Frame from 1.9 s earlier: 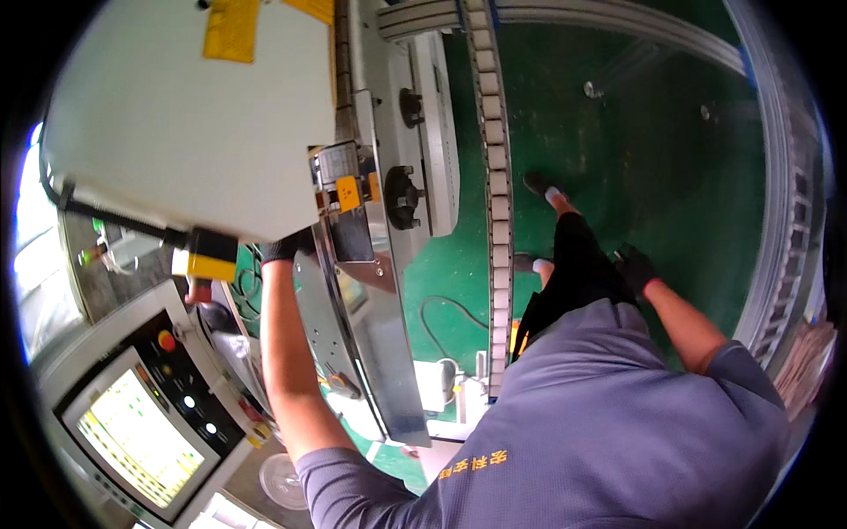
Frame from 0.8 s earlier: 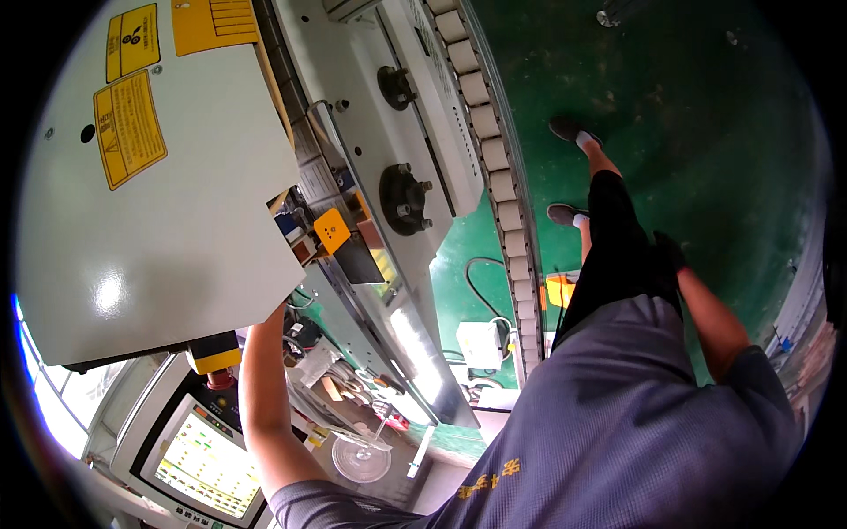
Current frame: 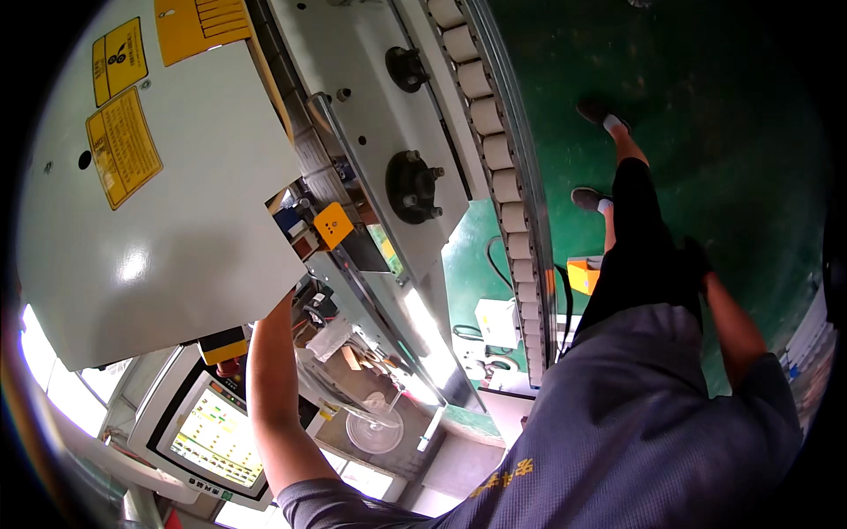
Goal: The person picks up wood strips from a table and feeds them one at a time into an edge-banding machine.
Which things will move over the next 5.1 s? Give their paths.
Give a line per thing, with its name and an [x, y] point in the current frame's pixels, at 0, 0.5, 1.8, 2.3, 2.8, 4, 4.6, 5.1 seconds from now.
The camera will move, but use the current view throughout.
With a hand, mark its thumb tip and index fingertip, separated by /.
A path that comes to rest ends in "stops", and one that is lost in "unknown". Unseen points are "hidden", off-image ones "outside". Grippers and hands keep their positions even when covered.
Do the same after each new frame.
long brown wood strip: hidden hidden [557, 441] [550, 445] [567, 421] outside [507, 521] [469, 450]
small metal scraper blade: hidden hidden hidden hidden [505, 362] [529, 508] [507, 493] hidden
left hand: [280, 256]/[283, 233] [285, 253]/[287, 231] [557, 405]/[570, 409] [555, 416]/[556, 413] [590, 373]/[592, 370] [529, 519]/[529, 526] [546, 481]/[547, 470] [481, 383]/[472, 373]
right hand: [679, 250]/[680, 236] [676, 250]/[678, 235] [513, 349]/[526, 331] [509, 365]/[519, 357] [527, 368]/[530, 355] [543, 506]/[524, 516] [525, 489]/[497, 499] [543, 389]/[477, 410]

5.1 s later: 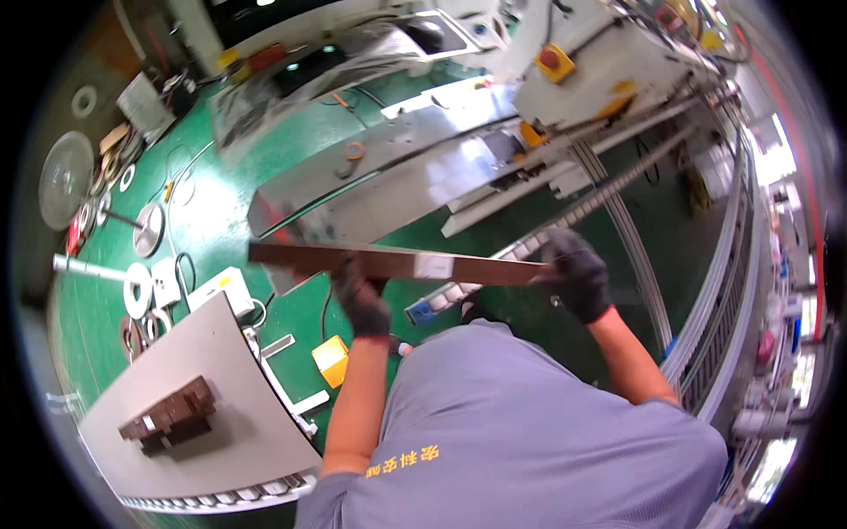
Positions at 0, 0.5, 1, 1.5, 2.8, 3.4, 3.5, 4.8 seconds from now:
long brown wood strip: [408, 264] [540, 209] [561, 199] [597, 187] hidden hidden hidden hidden
long brown wood strip: [175, 435] [175, 435] [175, 435] [175, 435] [175, 435] [169, 434] [171, 445] outside
left hand: [361, 266]/[350, 254] [517, 197]/[488, 167] [532, 187]/[504, 161] [570, 170]/[548, 151] [222, 418]/[215, 431] [213, 425]/[204, 430] [212, 427]/[203, 431] outside
right hand: [537, 275]/[550, 230] [543, 272]/[551, 238] [539, 213]/[541, 203] [572, 193]/[572, 180] [448, 286]/[431, 271] [459, 286]/[448, 275] [458, 290]/[450, 281] [278, 522]/outside

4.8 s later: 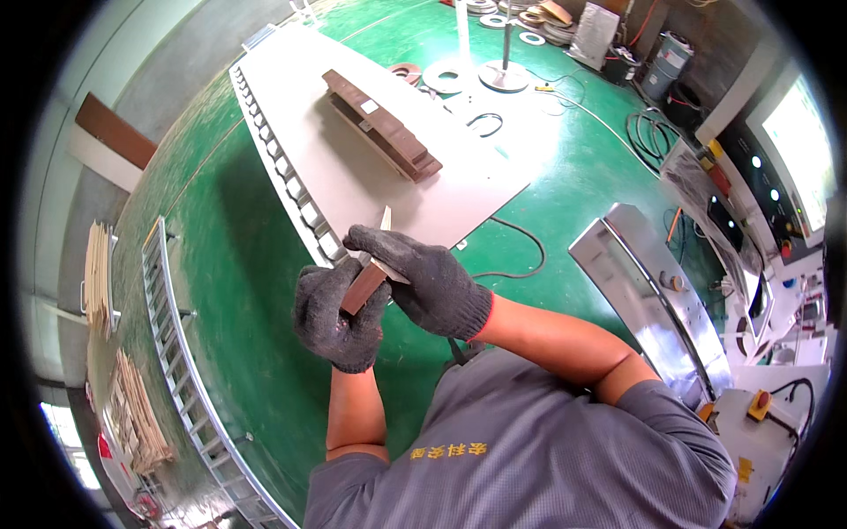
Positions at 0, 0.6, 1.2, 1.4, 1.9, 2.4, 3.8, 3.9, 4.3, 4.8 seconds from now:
long brown wood strip: [367, 280] [466, 281] [599, 336] [629, 380] [644, 457] [646, 457] [662, 508] [662, 508] hidden hidden
small metal scraper blade: [390, 271] [454, 246] hidden hidden hidden hidden hidden hidden [615, 412] [600, 377]
left hand: [388, 280]/[352, 267] [461, 280]/[445, 257] [512, 238]/[523, 241] [598, 291]/[596, 292] [651, 433]/[656, 411] [659, 425]/[672, 396] [667, 399]/[672, 394] [636, 344]/[638, 340] [432, 194]/[402, 194] [419, 172]/[396, 175]
right hand: [393, 281]/[355, 233] [455, 276]/[438, 215] [612, 420]/[646, 399] [594, 487]/[617, 475] [591, 484]/[607, 479] [636, 441]/[655, 434] [656, 472]/[661, 470] [645, 464]/[651, 461] [603, 418]/[616, 406] [586, 390]/[600, 375]

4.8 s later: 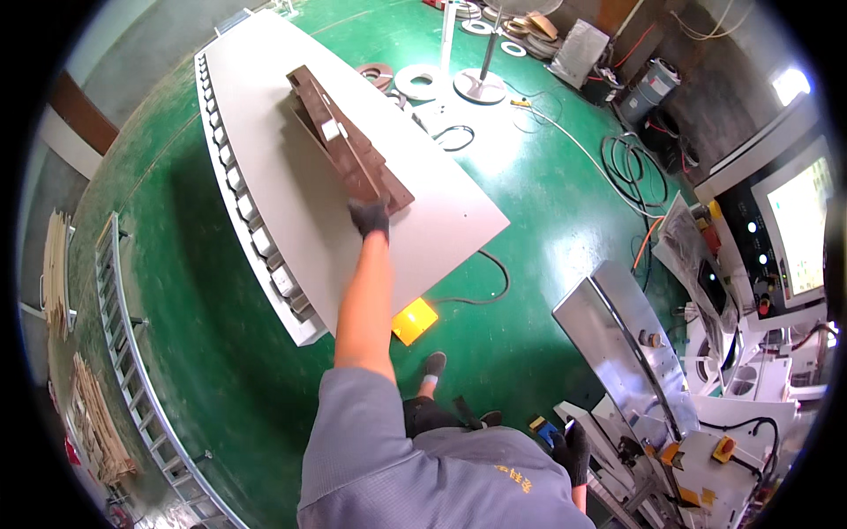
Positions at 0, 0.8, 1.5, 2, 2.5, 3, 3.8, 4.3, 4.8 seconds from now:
brown wood strip with white label: [335, 138] [336, 266] [421, 370] [449, 373] [461, 323] [611, 455] [621, 481] [627, 501] [643, 515]
brown wood strip with purple label: hidden [350, 282] [321, 250] stops
small metal scraper blade: [569, 426] [571, 405] [461, 372] [480, 367] [546, 376] hidden hidden hidden hidden
left hand: [390, 199]/[364, 198] [360, 345]/[346, 334] [463, 393]/[439, 384] [488, 387]/[472, 387] [385, 278]/[402, 276] [611, 406]/[608, 404] [622, 460]/[642, 429] [627, 478]/[644, 454] [629, 488]/[635, 484]
right hand: [555, 438]/[570, 423] [563, 415]/[567, 396] [450, 378]/[443, 343] [465, 379]/[462, 337] [521, 400]/[553, 354] [559, 510]/[600, 501] [603, 475]/[618, 470] [613, 492]/[616, 493] [624, 508]/[637, 506]

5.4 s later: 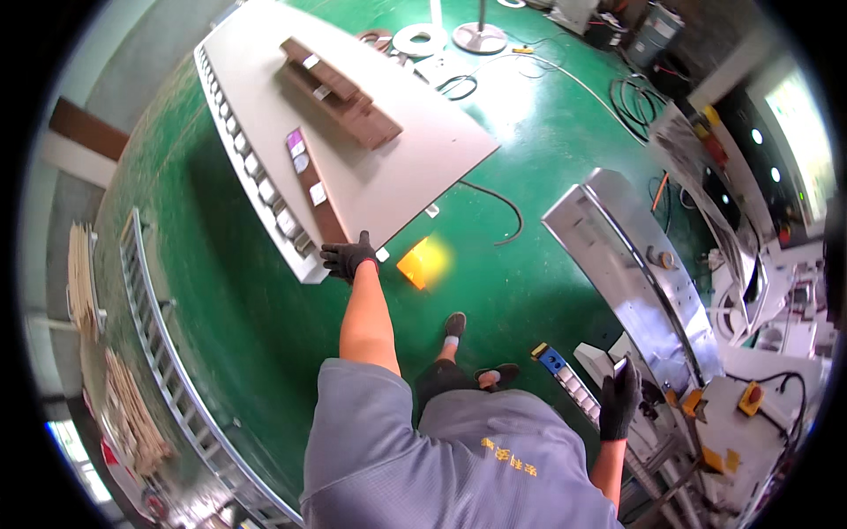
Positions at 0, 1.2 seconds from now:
brown wood strip with purple label: [318, 193] [364, 254]
small metal scraper blade: [619, 365] [381, 262]
left hand: [367, 234]/[323, 249] [363, 275]/[330, 261]
right hand: [612, 383]/[628, 361] [381, 275]/[345, 219]

